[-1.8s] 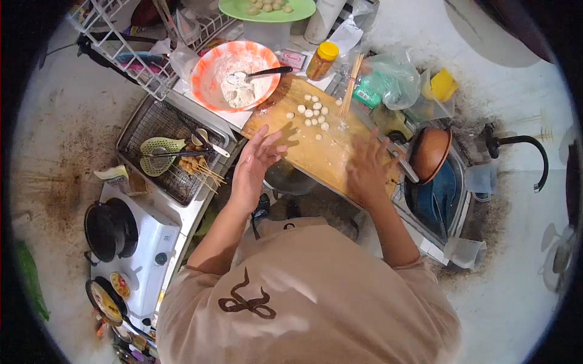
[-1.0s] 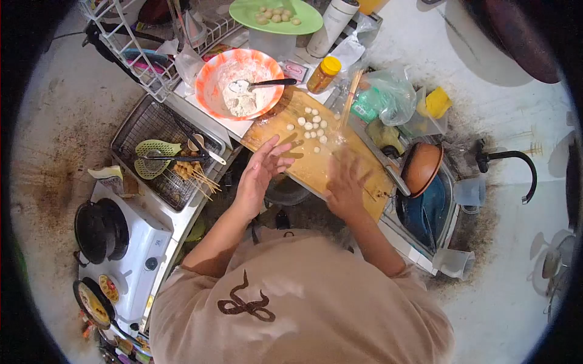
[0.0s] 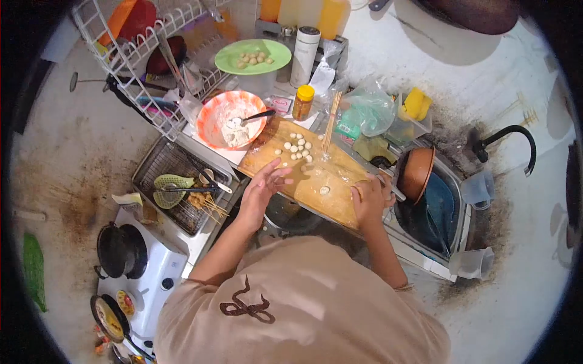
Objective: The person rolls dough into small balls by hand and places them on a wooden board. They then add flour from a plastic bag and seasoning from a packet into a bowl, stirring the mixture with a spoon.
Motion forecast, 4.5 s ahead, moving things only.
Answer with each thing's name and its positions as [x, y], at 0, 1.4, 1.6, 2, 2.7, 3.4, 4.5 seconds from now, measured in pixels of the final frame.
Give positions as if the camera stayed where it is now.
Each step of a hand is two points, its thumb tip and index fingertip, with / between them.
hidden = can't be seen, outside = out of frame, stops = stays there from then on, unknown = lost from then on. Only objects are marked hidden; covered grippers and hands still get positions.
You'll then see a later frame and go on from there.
small white dough ball: [324, 190] [312, 181] [323, 185] hidden hidden hidden hidden
left hand: [262, 179]/[280, 159] [308, 151]/[334, 154] [313, 157]/[345, 157] [306, 154]/[351, 145] [307, 158]/[330, 147] [229, 168]/[243, 140] [229, 170]/[248, 142]
right hand: [352, 192]/[356, 185] [381, 186]/[381, 179] [371, 184]/[379, 159] [315, 222]/[319, 176] [324, 181]/[334, 154] [313, 201]/[310, 171] [329, 185]/[334, 158]

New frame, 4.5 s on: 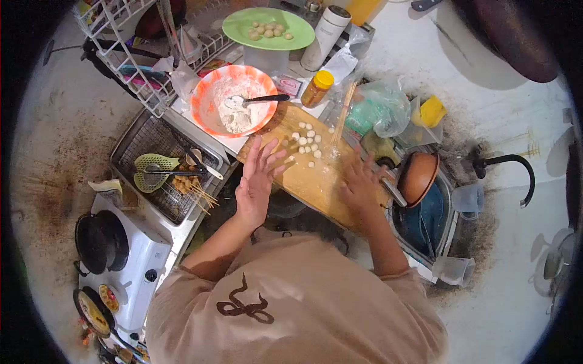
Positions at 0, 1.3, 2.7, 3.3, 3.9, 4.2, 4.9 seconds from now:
left hand: [241, 176]/[261, 136] [255, 181]/[281, 139] [335, 165]/[373, 153] [335, 170]/[380, 155] [325, 168]/[366, 158] [333, 173]/[365, 155] [337, 165]/[367, 154]
right hand: [337, 184]/[345, 157] [341, 196]/[337, 182] [341, 227]/[359, 192] [335, 214]/[364, 160] [321, 254]/[326, 216] [330, 228]/[340, 178] [343, 201]/[355, 159]

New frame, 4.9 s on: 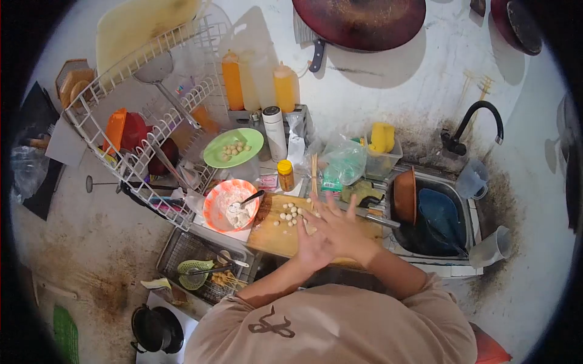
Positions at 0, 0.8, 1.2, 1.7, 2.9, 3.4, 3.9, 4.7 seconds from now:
small white dough ball: hidden hidden [319, 240] [307, 235] [339, 228] [338, 215] [286, 207] hidden
left hand: [297, 221]/[322, 205] [285, 220]/[316, 206] [295, 218]/[326, 200] [282, 227]/[300, 216] [224, 255]/[230, 246] [242, 245]/[250, 235] [220, 262]/[225, 250] [216, 277]/[218, 272]
right hand: [317, 244]/[303, 212] [312, 259]/[294, 236] [304, 238]/[299, 207] [309, 240]/[303, 229] [344, 232]/[343, 221] [336, 220]/[336, 217] [287, 211]/[287, 205] [234, 213]/[231, 211]

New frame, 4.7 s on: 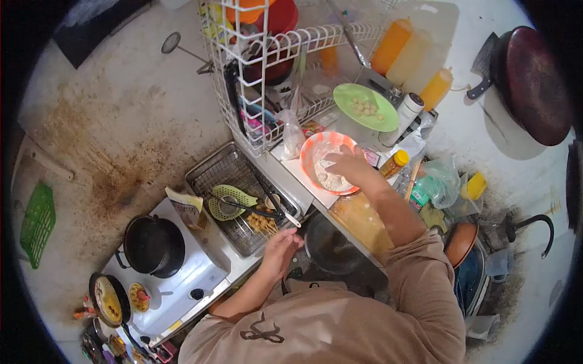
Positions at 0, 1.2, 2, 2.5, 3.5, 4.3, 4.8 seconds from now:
small white dough ball: hidden hidden hidden [349, 161] [365, 166] hidden hidden
floury lump of dough: [330, 177] [331, 162] [338, 156] [333, 160] [336, 153] [331, 173] [331, 173]
left hand: [290, 236]/[294, 231] [327, 178]/[324, 163] [338, 163]/[338, 154] [338, 165]/[346, 152] [344, 157]/[341, 142] [315, 173]/[348, 171] [334, 197]/[371, 194]
right hand: [335, 172]/[330, 168] [338, 164]/[338, 157] [353, 160]/[353, 156] [345, 165]/[343, 159] [363, 164]/[360, 163] [353, 218]/[343, 209] [348, 221]/[358, 195]

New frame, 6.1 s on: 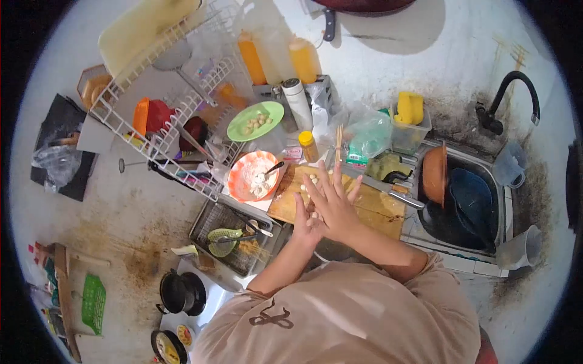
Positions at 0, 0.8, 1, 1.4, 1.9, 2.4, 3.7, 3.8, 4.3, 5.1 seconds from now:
right hand: [304, 216]/[307, 177] [285, 263]/[264, 235] [292, 265]/[270, 233] [307, 248]/[292, 233] [339, 212]/[322, 198] [334, 239]/[324, 217] [312, 226]/[317, 201] [332, 234]/[331, 210] [353, 228]/[344, 207] [327, 220]/[314, 199]

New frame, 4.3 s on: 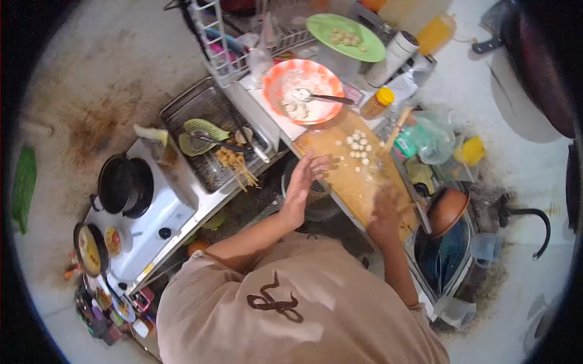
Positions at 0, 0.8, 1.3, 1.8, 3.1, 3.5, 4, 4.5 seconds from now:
left hand: [303, 192]/[312, 150] [294, 234]/[299, 179] [306, 227]/[313, 175] [320, 204]/[332, 164] [250, 182]/[263, 149] [238, 178]/[257, 147] [246, 141]/[256, 121] [310, 96]/[317, 80]
right hand: [371, 213]/[377, 189] [358, 192]/[363, 165] [352, 204]/[356, 174] [383, 227]/[388, 210] [323, 109]/[314, 100] [308, 109]/[301, 104] [296, 101]/[293, 91] [311, 92]/[313, 96]

